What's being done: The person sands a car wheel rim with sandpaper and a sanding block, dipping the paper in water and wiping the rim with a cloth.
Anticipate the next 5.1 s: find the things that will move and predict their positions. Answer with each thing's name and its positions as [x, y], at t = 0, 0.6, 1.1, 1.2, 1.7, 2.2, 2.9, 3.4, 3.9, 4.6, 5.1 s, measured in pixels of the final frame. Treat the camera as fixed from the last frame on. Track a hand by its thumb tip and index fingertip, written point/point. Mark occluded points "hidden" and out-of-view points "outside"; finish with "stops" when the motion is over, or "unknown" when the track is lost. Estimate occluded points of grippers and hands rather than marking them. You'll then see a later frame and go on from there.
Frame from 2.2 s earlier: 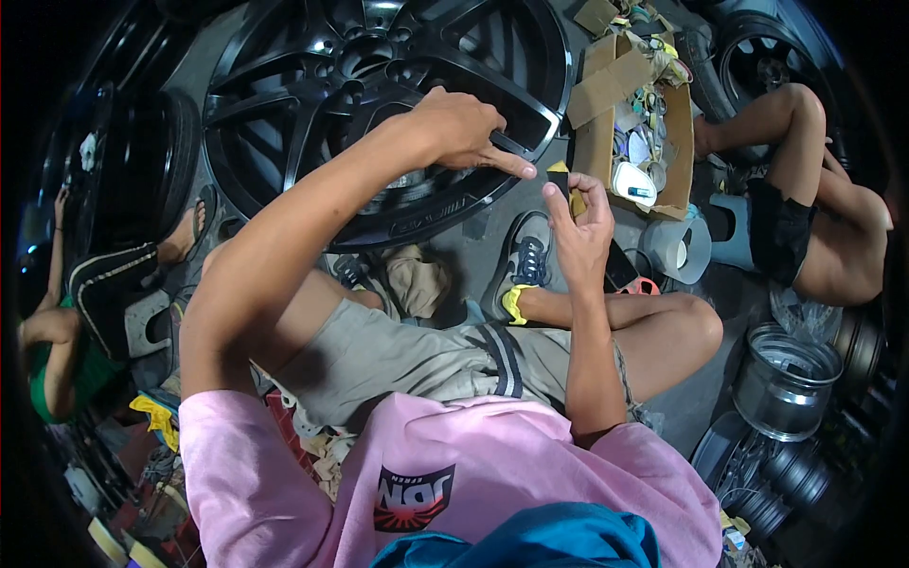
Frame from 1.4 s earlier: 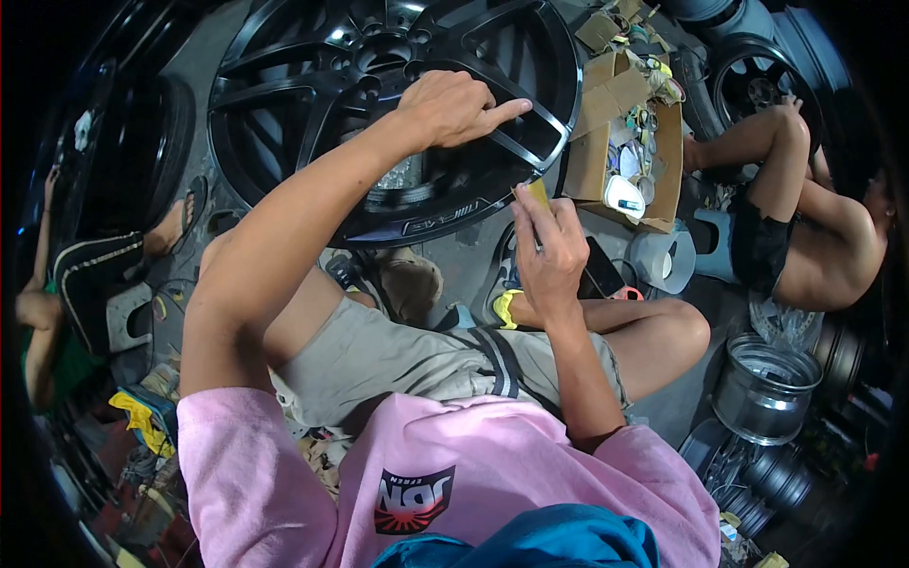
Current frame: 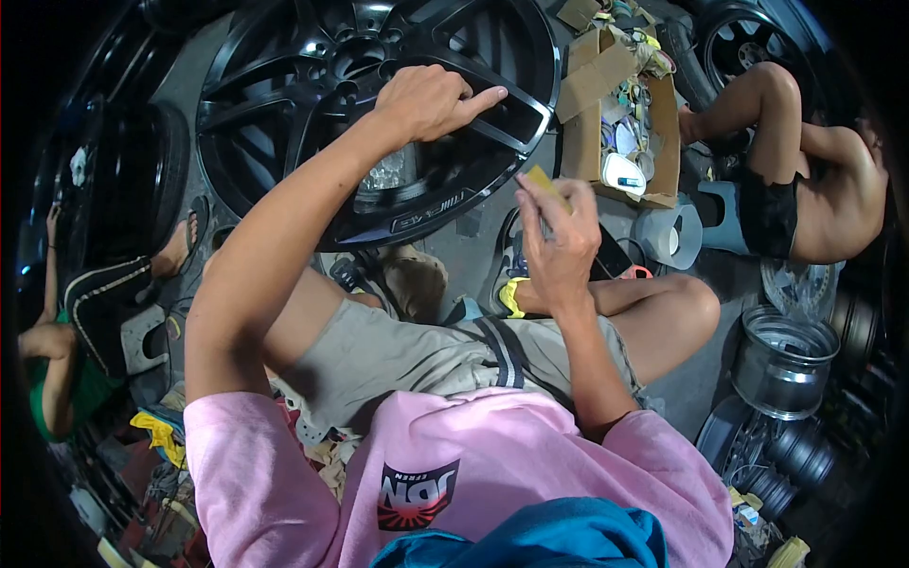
sanding block with yellow sandpaper: [545, 189] [528, 191] [513, 204] [523, 192] [523, 196] [527, 197] [529, 201] [528, 200] [527, 204] [503, 213] [508, 209]
right hand: [519, 199]/[525, 181] [513, 199]/[511, 171] [511, 200]/[502, 177] [520, 189]/[515, 164] [512, 200]/[508, 175] [517, 186]/[511, 168] [512, 190]/[508, 171] [517, 186]/[509, 170] [515, 191]/[511, 174] [499, 206]/[492, 191] [504, 198]/[498, 180]

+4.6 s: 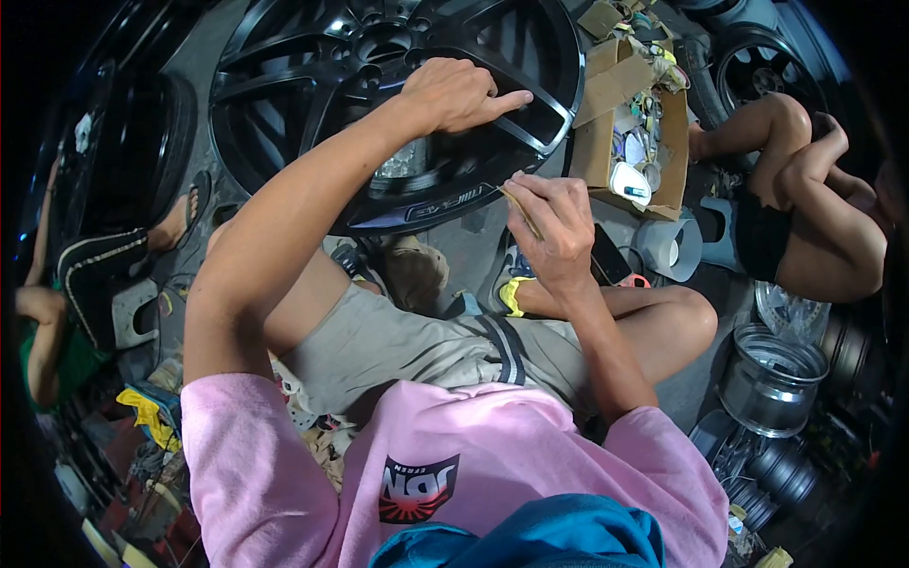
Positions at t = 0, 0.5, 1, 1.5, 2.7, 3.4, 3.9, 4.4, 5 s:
sanding block with yellow sandpaper: [521, 210] [526, 207] [528, 208] [525, 206] [570, 182] [553, 169] [554, 168] [556, 167] [543, 180]
left hand: [526, 105]/[480, 100] [527, 103]/[480, 101] [525, 104]/[479, 100] [526, 104]/[481, 100] [488, 208]/[505, 123] [486, 213]/[506, 122] [485, 214]/[506, 121] [488, 215]/[506, 122] [491, 219]/[505, 122]
right hand: [517, 203]/[513, 187] [522, 196]/[520, 176] [522, 195]/[521, 177] [516, 200]/[516, 181] [551, 189]/[570, 182] [540, 187]/[542, 162] [542, 186]/[541, 162] [543, 190]/[544, 159] [532, 193]/[531, 166]

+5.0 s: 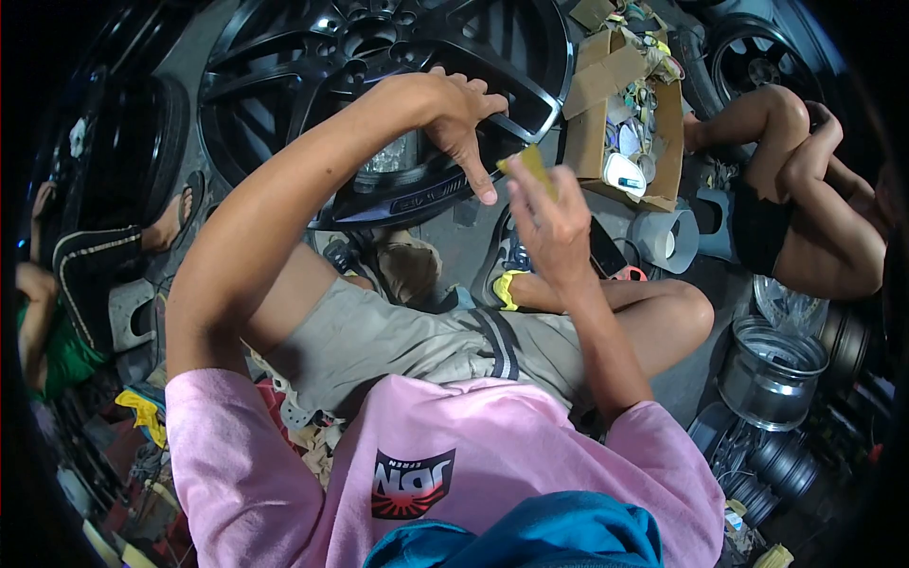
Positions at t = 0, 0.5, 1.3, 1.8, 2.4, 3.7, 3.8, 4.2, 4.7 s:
sanding block with yellow sandpaper: [530, 169] [525, 166] [532, 160] [530, 160] [521, 166] [561, 174] [560, 170] [556, 158] [539, 161]
left hand: [478, 209]/[492, 113] [478, 208]/[492, 112] [480, 208]/[492, 111] [479, 209]/[490, 110] [479, 208]/[488, 114] [492, 185]/[490, 107] [505, 178]/[497, 104] [428, 306]/[423, 289] [414, 283]/[412, 268]
right hand: [519, 183]/[517, 155] [510, 190]/[513, 159] [517, 186]/[517, 153] [523, 181]/[520, 154] [516, 187]/[512, 159] [542, 167]/[547, 165] [541, 159]/[544, 161] [524, 151]/[536, 165] [519, 156]/[532, 169]

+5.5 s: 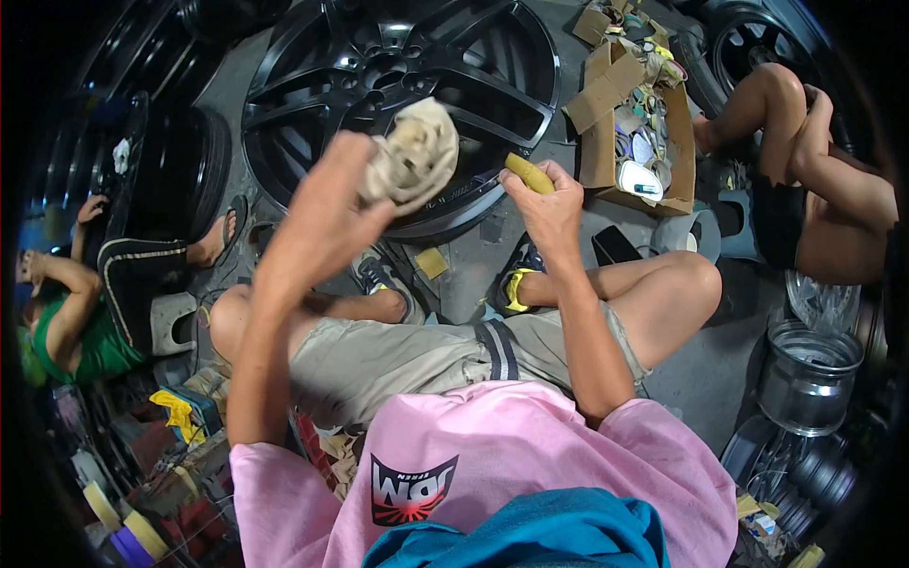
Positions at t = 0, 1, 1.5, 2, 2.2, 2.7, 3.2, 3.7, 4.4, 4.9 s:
sanding block with yellow sandpaper: [528, 173] [605, 168] [605, 170] [601, 164] [593, 166] [605, 162] [604, 161] [616, 170] [598, 138] [342, 196]
beige cloth rag: [413, 156] [506, 41] [463, 148] [478, 153] [478, 155] [496, 138] [406, 192] [487, 165] [389, 225] [249, 179]
left hand: [384, 204]/[376, 156] [557, 46]/[556, 23] [445, 237]/[466, 211] [480, 204]/[484, 149] [494, 221]/[517, 169] [564, 196]/[576, 152] [442, 217]/[414, 183] [526, 205]/[534, 160] [404, 255]/[407, 230] [235, 218]/[242, 184]
right hand: [512, 171]/[525, 182] [596, 166]/[601, 158] [599, 168]/[600, 160] [598, 150]/[594, 153] [589, 155]/[587, 158] [594, 148]/[594, 148] [597, 148]/[598, 148] [609, 159]/[612, 159] [594, 134]/[602, 129] [326, 205]/[339, 193]

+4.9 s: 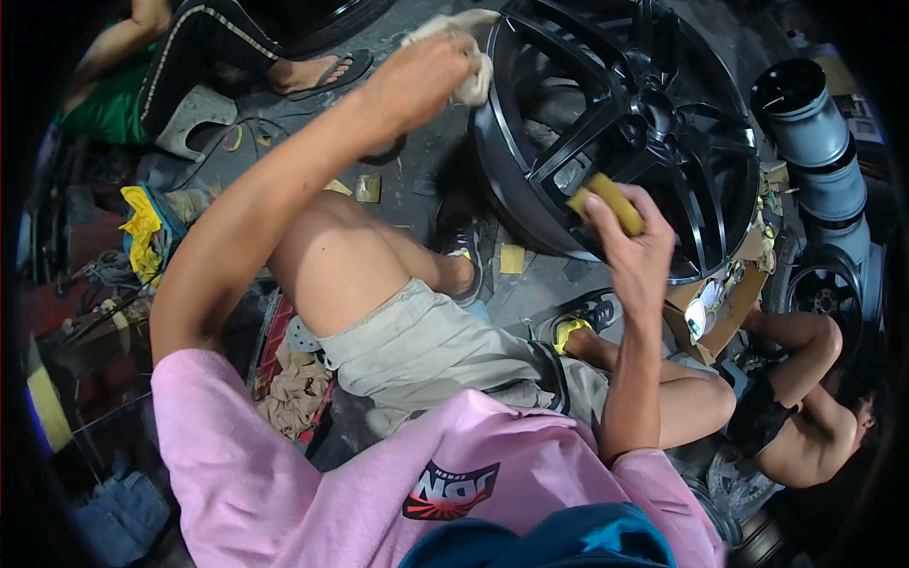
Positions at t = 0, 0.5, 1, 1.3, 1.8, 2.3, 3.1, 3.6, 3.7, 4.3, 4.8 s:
sanding block with yellow sandpaper: [608, 203] [557, 158] [528, 128] [522, 124] [527, 137] [517, 126] [527, 139] [519, 122] [520, 124] [514, 111] [528, 143]
beige cloth rag: [462, 60] [460, 74] [464, 73] stops
left hand: [428, 84]/[471, 62] [503, 67]/[480, 73] [512, 69]/[487, 72] [512, 71]/[490, 71] [511, 70]/[487, 66] [510, 72]/[487, 71] [517, 70]/[487, 70] [521, 71]/[491, 71] stops
right hand: [591, 197]/[597, 192] [542, 160]/[557, 154] [523, 140]/[536, 142] [516, 134]/[533, 139] [520, 141]/[534, 143] [513, 129]/[528, 128] [515, 137]/[532, 142] [509, 126]/[529, 127] [508, 127]/[526, 129] [504, 117]/[524, 124] [512, 142]/[529, 146]

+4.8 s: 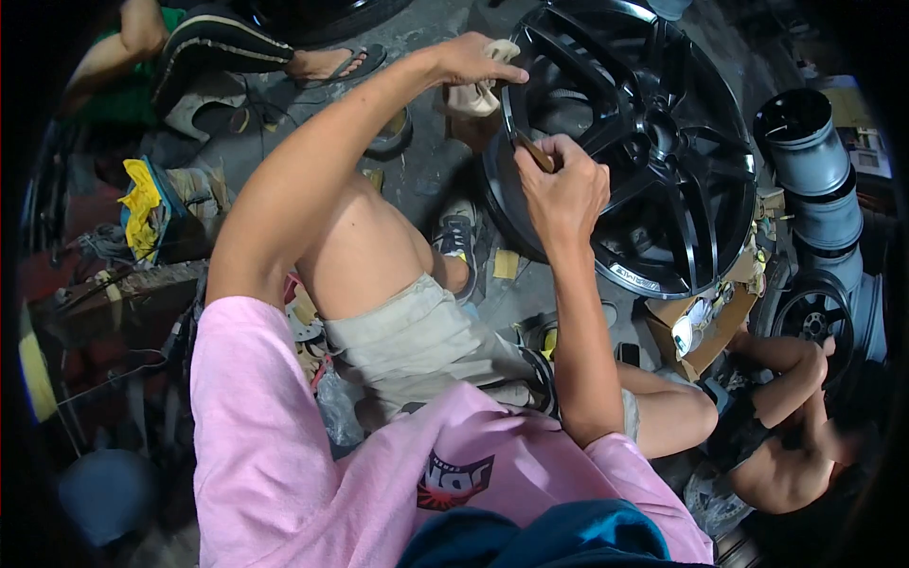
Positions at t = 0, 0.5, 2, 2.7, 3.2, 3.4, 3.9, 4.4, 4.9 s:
sanding block with yellow sandpaper: [535, 152] [527, 118] [660, 248] [561, 201] hidden hidden hidden hidden hidden
beige cloth rag: [479, 85] [478, 84] [523, 126] [507, 323] [472, 275] stops
left hand: [529, 85]/[508, 75] [534, 81]/[500, 81] [508, 163]/[536, 115] [487, 313]/[491, 308] [493, 325]/[496, 320] [493, 331]/[498, 327] [494, 335]/[500, 321] [495, 334]/[499, 325] [491, 333]/[490, 327]
right hand: [521, 150]/[536, 155] [516, 120]/[532, 128] [649, 265]/[657, 240] [539, 205]/[538, 170] [536, 202]/[526, 161] [527, 184]/[517, 140] [534, 190]/[522, 150] [528, 172]/[514, 133] [529, 187]/[520, 150]

